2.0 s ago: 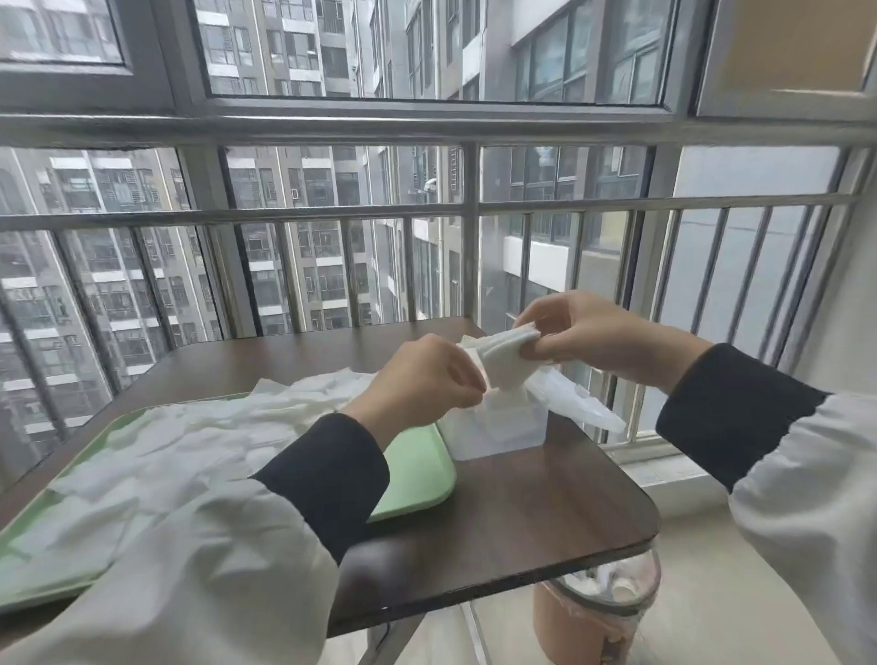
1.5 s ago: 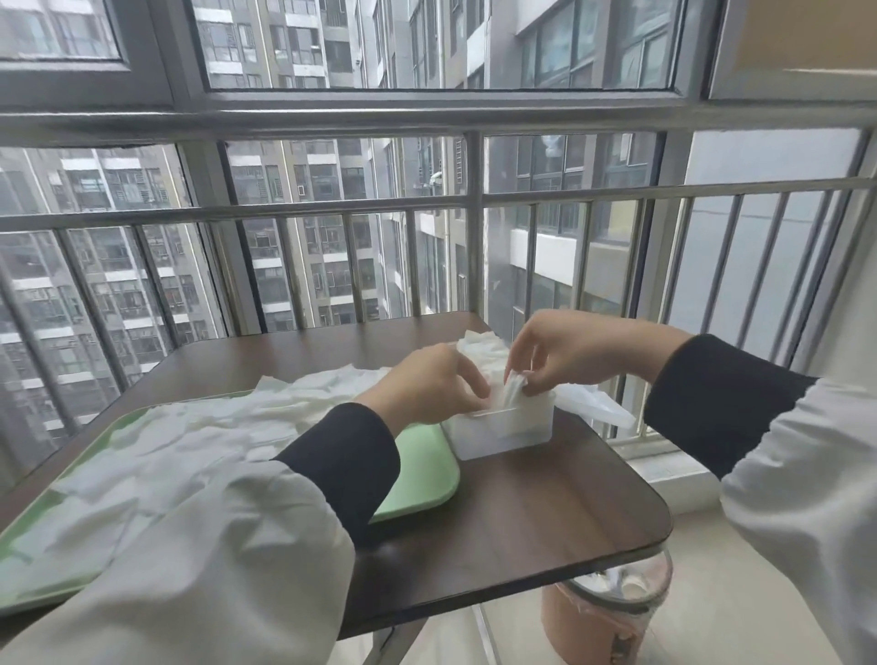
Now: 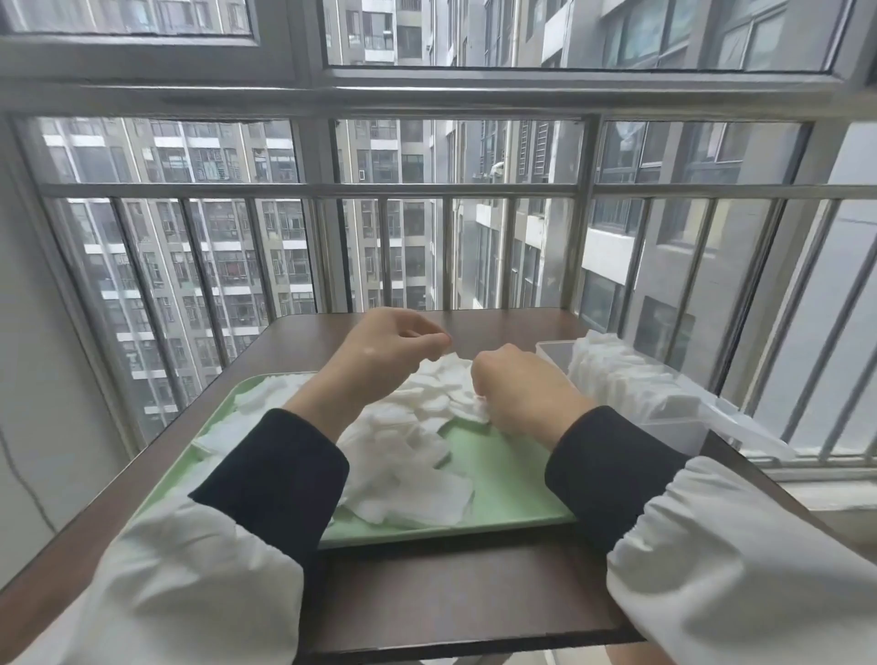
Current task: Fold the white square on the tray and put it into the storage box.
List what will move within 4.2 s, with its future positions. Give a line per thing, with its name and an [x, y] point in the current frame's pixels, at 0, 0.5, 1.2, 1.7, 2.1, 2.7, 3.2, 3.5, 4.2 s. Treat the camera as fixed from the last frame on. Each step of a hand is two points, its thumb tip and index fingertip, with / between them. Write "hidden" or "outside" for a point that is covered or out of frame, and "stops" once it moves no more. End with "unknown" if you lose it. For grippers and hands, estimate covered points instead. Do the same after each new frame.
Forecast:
stack of white cotton pads: hidden [459, 375] [445, 377] [471, 350] [466, 357] [451, 356] [453, 368] [442, 360] [403, 344]
white cotton pad: hidden hidden [468, 386] [487, 427] [503, 463] stops
left hand: [445, 338]/[450, 345] [429, 351]/[443, 334] [431, 363]/[431, 359] [434, 392]/[451, 375] [475, 362]/[440, 342] [450, 344]/[454, 341] [449, 357]/[455, 360] [436, 348]/[433, 338] [398, 332]/[384, 312]
right hand: [513, 395]/[499, 396] [481, 347]/[461, 350] [461, 358]/[464, 352] [482, 317]/[485, 309] [474, 321]/[474, 309] [478, 323]/[480, 313] [460, 338]/[465, 325] [480, 327]/[469, 337] [444, 396]/[436, 392]

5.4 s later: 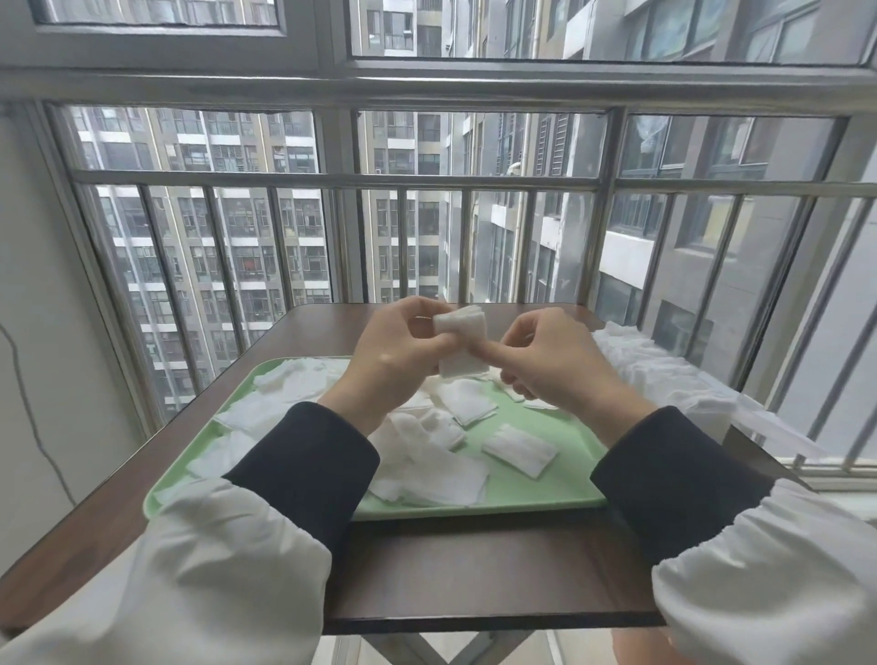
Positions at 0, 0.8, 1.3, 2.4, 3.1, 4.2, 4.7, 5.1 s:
stack of white cotton pads: [462, 340] [440, 331] [466, 340] [402, 320] [458, 330] [636, 310] [780, 333] [745, 328]
white cotton pad: [519, 448] [475, 343] [466, 339] hidden hidden hidden hidden hidden
white cotton pad: [466, 400] [466, 400] [466, 400] [465, 360] [467, 332] hidden hidden hidden
left hand: [464, 335]/[455, 318] [444, 324]/[438, 311] [448, 304]/[463, 318] [393, 309]/[389, 293] [456, 318]/[450, 310] [634, 317]/[617, 259] [734, 403]/[685, 379] [677, 391]/[678, 367]
right hand: [468, 343]/[500, 361] [472, 338]/[470, 326] [455, 335]/[470, 327] [472, 355]/[470, 354] [465, 329]/[472, 300] [630, 314]/[629, 301] [792, 336]/[772, 325] [752, 355]/[732, 320]

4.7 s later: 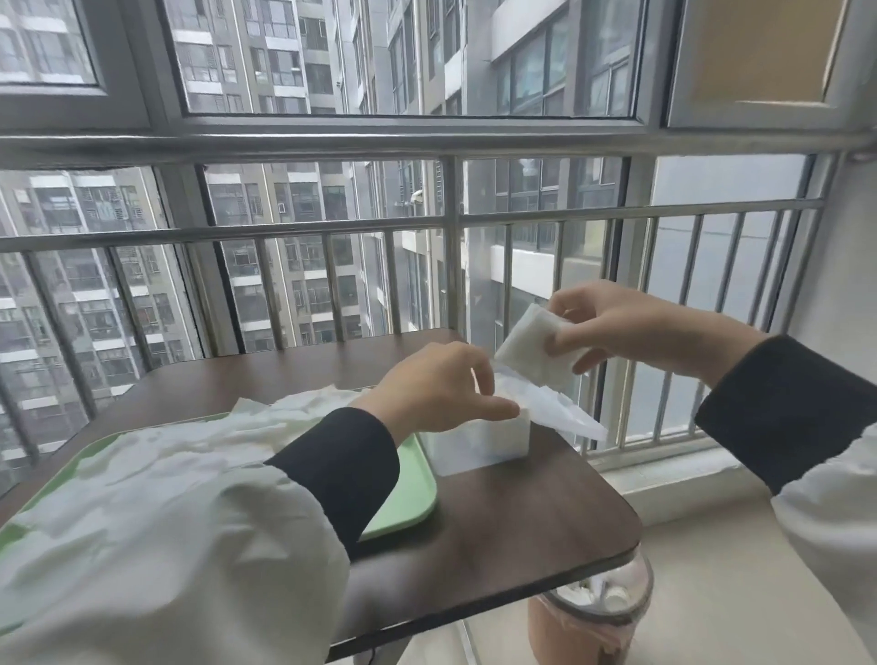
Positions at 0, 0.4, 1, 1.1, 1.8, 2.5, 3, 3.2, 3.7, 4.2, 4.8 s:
stack of white cotton pads: [540, 348] [520, 346] [496, 402] [496, 405] [488, 428] hidden hidden hidden hidden hidden hidden
stack of white cotton pads: hidden hidden hidden hidden hidden hidden hidden [312, 425] [295, 387] [297, 390] [273, 383]
left hand: [519, 410]/[486, 395] [490, 404]/[484, 384] [474, 389]/[496, 394] [475, 384]/[497, 393] [480, 395]/[494, 397] [318, 390]/[327, 394] [297, 390]/[307, 391] [273, 398]/[302, 384] [291, 385]/[296, 363] [285, 377]/[277, 359] [278, 379]/[272, 366]
right hand: [543, 350]/[538, 342] [526, 369]/[514, 340] [507, 402]/[512, 383] [505, 392]/[505, 383] [499, 406]/[495, 408] [377, 406]/[370, 415] [353, 444]/[344, 433] [326, 435]/[312, 412] [302, 383]/[297, 370] [305, 394]/[313, 370] [367, 433]/[324, 428]

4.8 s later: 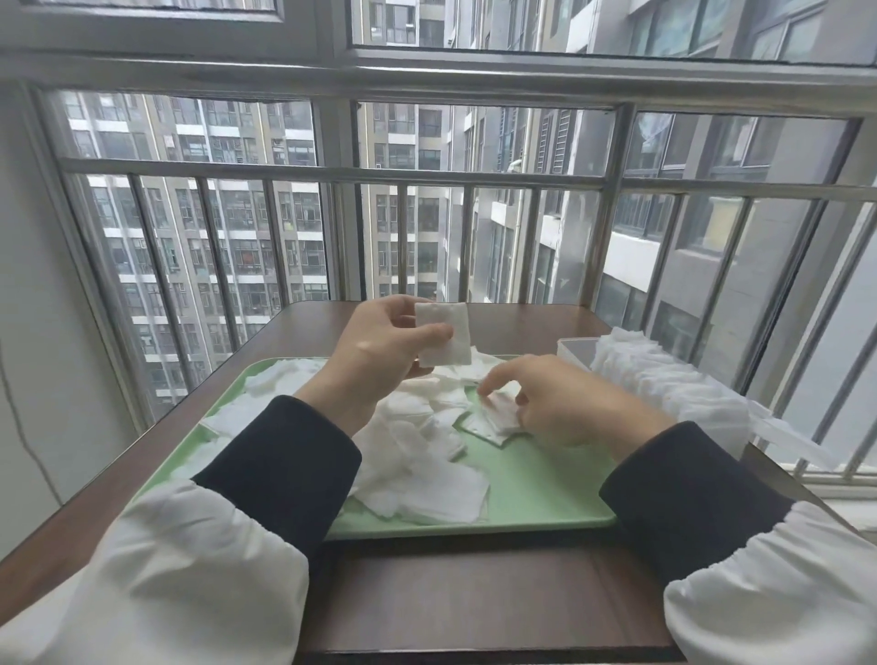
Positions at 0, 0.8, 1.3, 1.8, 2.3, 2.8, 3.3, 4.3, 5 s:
stack of white cotton pads: [443, 335] [433, 336] [465, 350] [478, 350] [451, 337] [445, 334] [449, 333] [486, 319] [401, 346]
white cotton pad: [500, 409] [500, 365] [476, 354] [479, 350] hidden hidden hidden hidden hidden
white cotton pad: hidden [497, 418] [497, 418] [497, 418] [497, 418] [494, 390] [487, 337] [490, 318] hidden
left hand: [450, 331]/[443, 315] [439, 329]/[440, 320] [485, 342]/[488, 337] [489, 329]/[492, 340] [454, 330]/[459, 324] [441, 326]/[443, 320] [459, 339]/[453, 324] [475, 291]/[485, 306] [397, 347]/[398, 332]
right hand: [527, 407]/[477, 392] [504, 361]/[497, 358] [480, 363]/[488, 325] [480, 349]/[504, 324] [496, 420]/[473, 376] [490, 389]/[486, 383] [490, 350]/[493, 318] [484, 322]/[497, 327] [484, 429]/[463, 402]

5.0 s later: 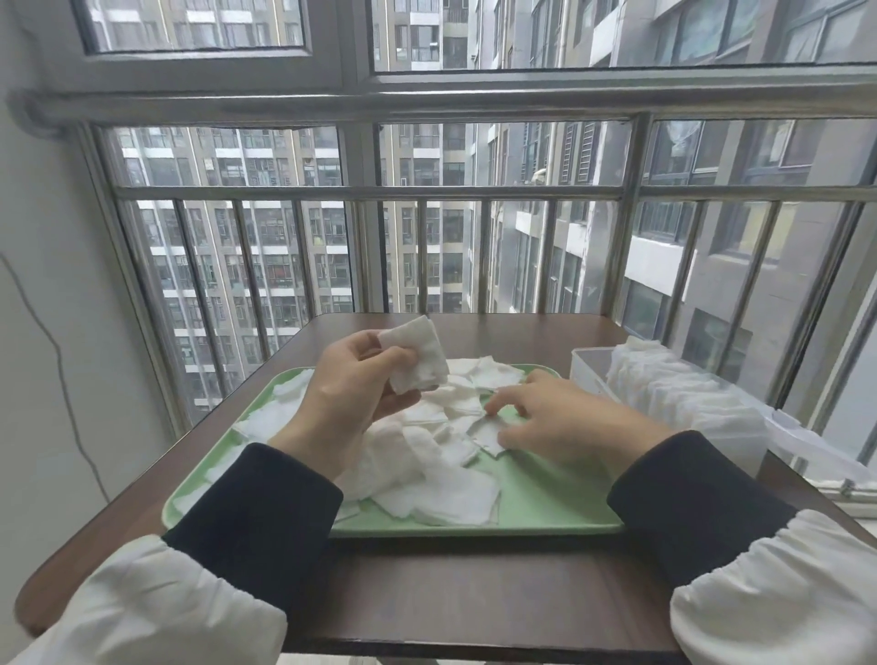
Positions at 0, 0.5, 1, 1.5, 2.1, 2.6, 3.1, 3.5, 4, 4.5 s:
stack of white cotton pads: [415, 355] [415, 356] [446, 372] [456, 371] [398, 353] [404, 370] [427, 378] [446, 395] [446, 392] [379, 357]
white cotton pad: [489, 435] [495, 411] [456, 377] [453, 372] hidden hidden hidden hidden hidden hidden
white cotton pad: [459, 496] [459, 496] [459, 496] [459, 496] [459, 496] [470, 440] [471, 378] [450, 395] [448, 391] hidden
left hand: [412, 356]/[413, 342] [412, 359]/[411, 343] [456, 363]/[452, 355] [444, 329]/[463, 350] [387, 347]/[387, 333] [393, 365]/[390, 350] [420, 373]/[420, 361] [433, 360]/[443, 366] [452, 380]/[452, 363] [371, 342]/[366, 334]
right hand: [497, 436]/[478, 410] [506, 412]/[498, 399] [466, 366]/[456, 355] [459, 363]/[470, 362] [451, 509]/[477, 471] [466, 452]/[474, 417] [475, 382]/[463, 345] [461, 400]/[480, 339] [457, 370]/[488, 349] [416, 436]/[442, 419]

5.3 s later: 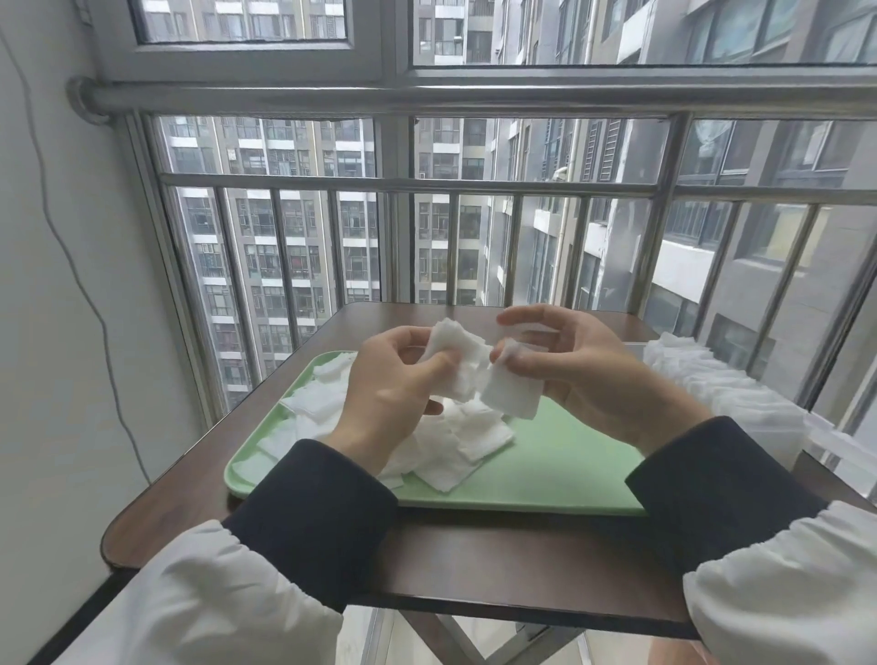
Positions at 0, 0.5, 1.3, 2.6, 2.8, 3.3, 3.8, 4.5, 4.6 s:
stack of white cotton pads: [455, 359] [490, 370] [520, 345] [632, 359] [622, 358] [631, 363] [624, 370] hidden hidden
white cotton pad: [514, 381] [493, 370] hidden hidden hidden hidden hidden hidden hidden
left hand: [455, 348]/[449, 337] [486, 347]/[480, 346] [521, 340]/[516, 315] [664, 382]/[640, 364] [663, 383]/[638, 365] [663, 383]/[638, 365] [660, 379]/[642, 365] [585, 347]/[582, 359] [529, 333]/[531, 345]
right hand: [506, 365]/[497, 326] [496, 354]/[499, 323] [511, 323]/[516, 313] [630, 348]/[618, 339] [624, 345]/[617, 334] [623, 352]/[628, 333] [634, 363]/[627, 373] [574, 281]/[552, 289] [553, 302]/[532, 304]

